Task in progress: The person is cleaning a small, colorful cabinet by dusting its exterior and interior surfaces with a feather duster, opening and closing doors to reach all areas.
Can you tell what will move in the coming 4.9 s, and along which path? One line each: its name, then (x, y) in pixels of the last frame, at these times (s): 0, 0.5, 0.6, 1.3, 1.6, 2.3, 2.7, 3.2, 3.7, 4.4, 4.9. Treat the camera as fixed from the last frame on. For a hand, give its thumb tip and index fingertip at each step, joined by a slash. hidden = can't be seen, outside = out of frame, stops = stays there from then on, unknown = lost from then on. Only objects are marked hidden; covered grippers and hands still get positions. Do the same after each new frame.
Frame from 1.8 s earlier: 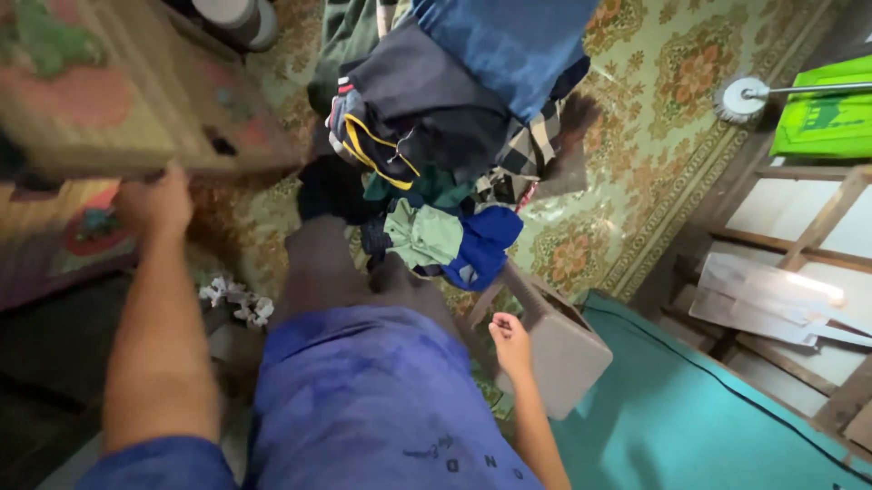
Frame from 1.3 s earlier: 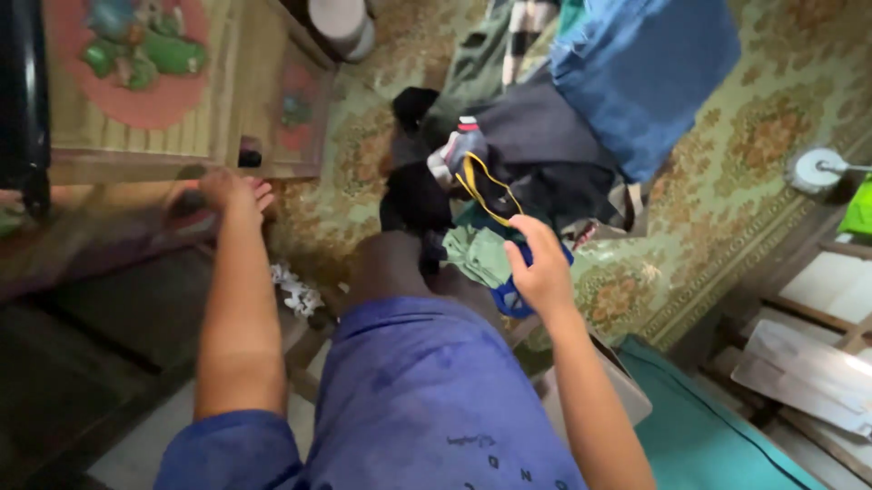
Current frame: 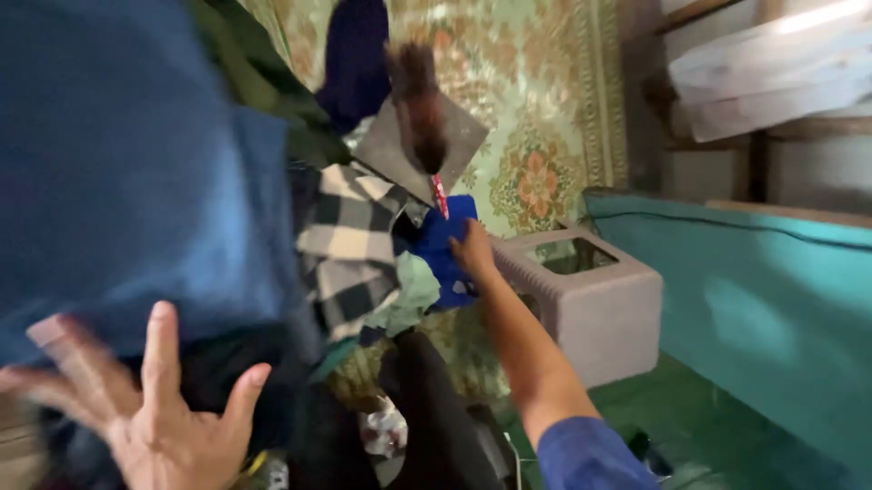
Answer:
brown feather duster: (420, 109) (449, 61) (452, 64) hidden hidden hidden hidden hidden hidden hidden hidden
left hand: (268, 368)/(159, 304) (295, 365)/(212, 351) (306, 337)/(191, 326) outside outside outside unknown
right hand: (450, 238)/(466, 218) (458, 183)/(467, 172) (470, 176)/(475, 172) (344, 396)/(337, 359) outside outside unknown

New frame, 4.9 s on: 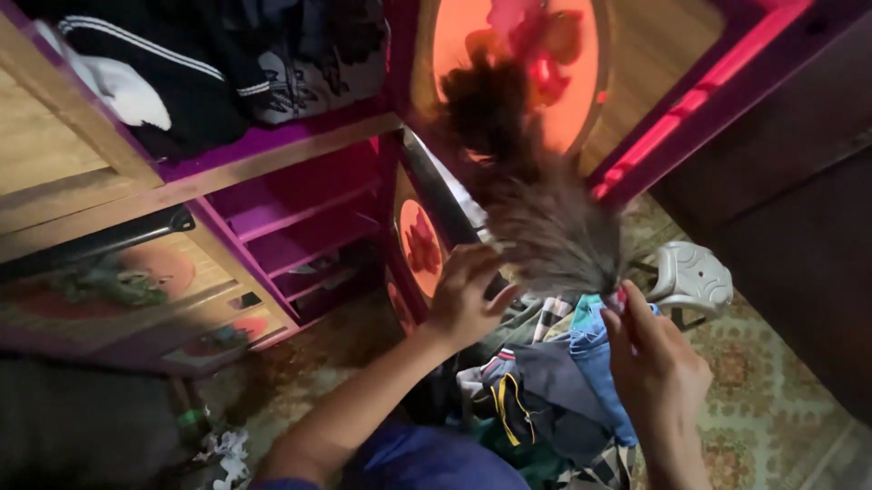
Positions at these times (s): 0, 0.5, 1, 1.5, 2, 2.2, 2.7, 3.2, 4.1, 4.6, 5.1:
brown feather duster: (531, 191) (370, 191) (384, 213) (507, 255) (519, 286) (573, 290) (655, 269) (527, 259) (270, 102) (397, 77) (387, 110)
two-panel cabinet door with black trim: (420, 259) (420, 259) (420, 259) (420, 259) (426, 242) (434, 241) (434, 273) stops
single-panel cabinet door with pink oval: (531, 61) (531, 61) (531, 61) (531, 61) (531, 61) (531, 61) (538, 78) (507, 161) (284, 22) (256, 29) (265, 79)
left hand: (521, 283)/(514, 255) (377, 347)/(370, 335) (371, 335)/(366, 325) (420, 295)/(420, 286) (464, 294)/(465, 286) (502, 284)/(506, 274) (574, 207)/(616, 192) (472, 300)/(474, 281) (199, 224)/(160, 196) (184, 206)/(143, 183) (215, 236)/(172, 214)
right hand: (606, 309)/(628, 287) (455, 269)/(461, 245) (459, 302)/(464, 272) (533, 357)/(538, 343) (582, 404)/(592, 384) (613, 418)/(628, 399) (650, 395)/(642, 387) (559, 390)/(546, 380) (363, 246)/(373, 232) (391, 199)/(401, 193) (416, 218)/(417, 220)

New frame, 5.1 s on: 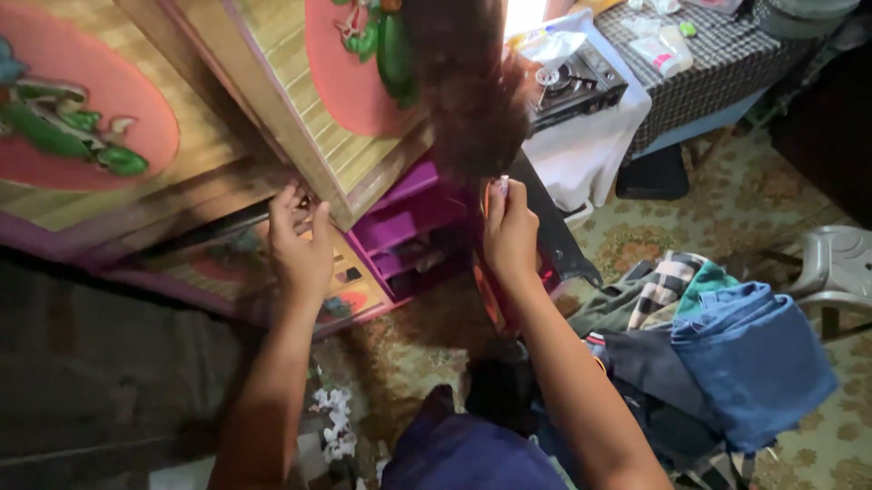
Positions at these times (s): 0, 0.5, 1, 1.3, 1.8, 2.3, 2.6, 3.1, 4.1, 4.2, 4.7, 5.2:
brown feather duster: (470, 82) (501, 88) (428, 241) (479, 197) (493, 225) (597, 285) (516, 344) (455, 295) (475, 262) (483, 266) (513, 292) (559, 263)
two-panel cabinet door with black trim: (525, 265) (525, 265) (525, 265) (525, 265) (525, 265) (525, 265) (489, 254) (446, 240) (453, 234) (461, 235) (490, 221) (505, 237)
single-panel cabinet door with pink oval: (361, 61) (363, 79) (346, 125) (336, 135) (329, 167) stops
left hand: (323, 204)/(292, 185) (325, 204)/(293, 186) (312, 193)/(280, 175) (303, 193)/(269, 170) (340, 226)/(302, 194) (456, 308)/(452, 271) (500, 309)/(493, 263) (451, 308)/(438, 267) (451, 315)/(450, 291) (465, 295)/(466, 285) (515, 296)/(515, 274) (537, 320)/(535, 282)
right hand: (497, 186)/(499, 190) (501, 173)/(504, 177) (492, 320)/(500, 310) (496, 301)/(502, 298) (533, 324)/(537, 324) (614, 342)/(614, 343) (534, 392)/(532, 396) (453, 368)/(447, 375) (467, 319)/(461, 329) (478, 323)/(469, 335) (530, 382)/(522, 377) (604, 405)/(603, 388)

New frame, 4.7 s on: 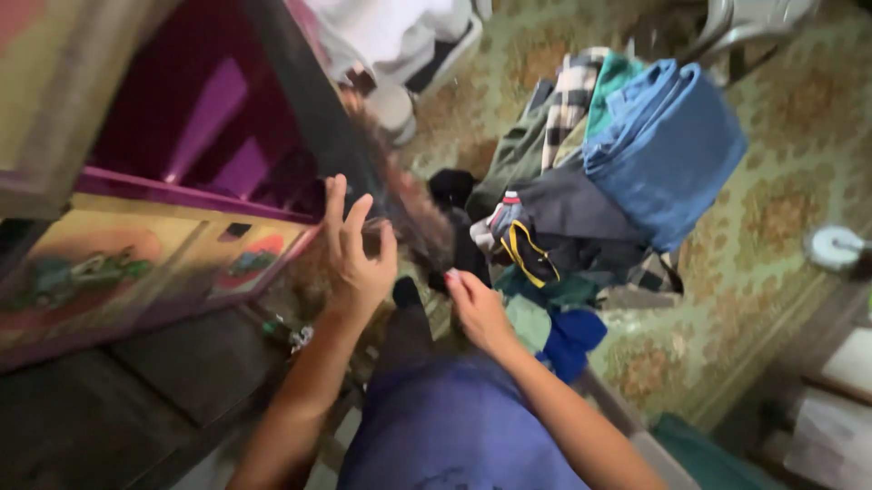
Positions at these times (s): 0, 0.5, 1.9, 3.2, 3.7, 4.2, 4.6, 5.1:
brown feather duster: (402, 191) (424, 151) (48, 100) outside outside outside outside outside
two-panel cabinet door with black trim: (327, 122) (354, 146) (337, 153) stops
single-panel cabinet door with pink oval: (48, 82) (48, 82) outside outside stops
left hand: (384, 218)/(369, 195) (424, 230)/(403, 189) (133, 226)/(17, 227) outside (78, 324)/(72, 319) (100, 340)/(92, 335) (138, 334)/(135, 328) (119, 320)/(109, 315)
right hand: (452, 280)/(446, 274) (521, 291)/(518, 269) (337, 194)/(315, 136) (177, 286)/(127, 241) (39, 208)/outside (37, 266)/outside (43, 287)/outside (175, 231)/(119, 207)

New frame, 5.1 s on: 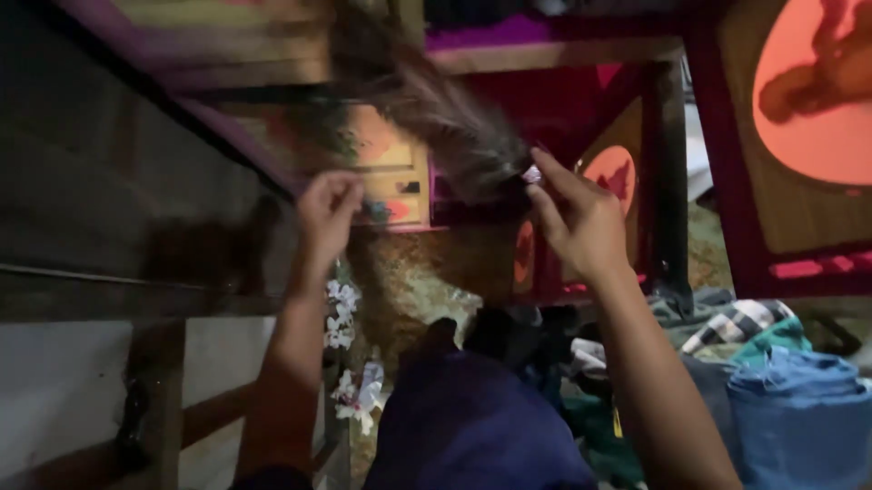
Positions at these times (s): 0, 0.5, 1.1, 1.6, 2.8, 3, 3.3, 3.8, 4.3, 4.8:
brown feather duster: (429, 109) (767, 233) (847, 383) (778, 331) (506, 216) (405, 259) (363, 299) (375, 290) (345, 270) (363, 248)
two-panel cabinet door with black trim: (606, 204) (606, 204) (656, 260) (654, 243) (607, 264) stops
two-panel cabinet door with black trim: (347, 150) (347, 150) (347, 150) (347, 150) (367, 193) (310, 226) (275, 251) (267, 244) stops
left hand: (359, 188)/(355, 179) (560, 203)/(571, 178) (710, 263)/(708, 255) (717, 249)/(693, 251) (374, 171)/(380, 167) (311, 277)/(321, 265) (340, 316)/(315, 307) (428, 361)/(425, 356) (337, 315)/(336, 324) (356, 280)/(352, 291)
right hand: (530, 189)/(529, 151) (745, 350)/(774, 324) (781, 453)/(832, 449) (711, 405)/(744, 397) (524, 292)/(531, 272) (451, 322)/(453, 312) (415, 361)/(417, 361) (431, 373)/(437, 354) (487, 381)/(485, 371) (538, 381)/(540, 371)

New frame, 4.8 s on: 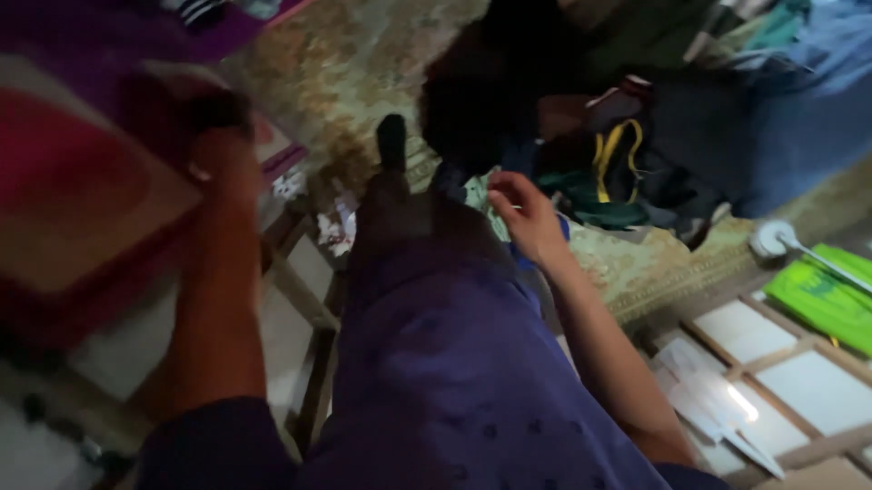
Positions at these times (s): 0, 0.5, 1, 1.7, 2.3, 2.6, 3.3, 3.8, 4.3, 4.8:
brown feather duster: (204, 102) (148, 63) (158, 84) outside outside outside outside (624, 31) outside outside
left hand: (226, 152)/(235, 165) (135, 155)/(127, 152) (199, 163)/(196, 169) (227, 69)/(197, 32) outside (324, 98)/(330, 40) (423, 20)/(422, 45) (520, 165)/(528, 122) (502, 158)/(502, 140) (450, 145)/(454, 130)
right hand: (491, 193)/(492, 177) (468, 153)/(470, 138) (466, 159)/(471, 146) (517, 195)/(513, 169) (572, 176)/(566, 157) (547, 183)/(546, 162) (493, 155)/(492, 146) (546, 164)/(545, 158) (742, 75)/(738, 60) outside

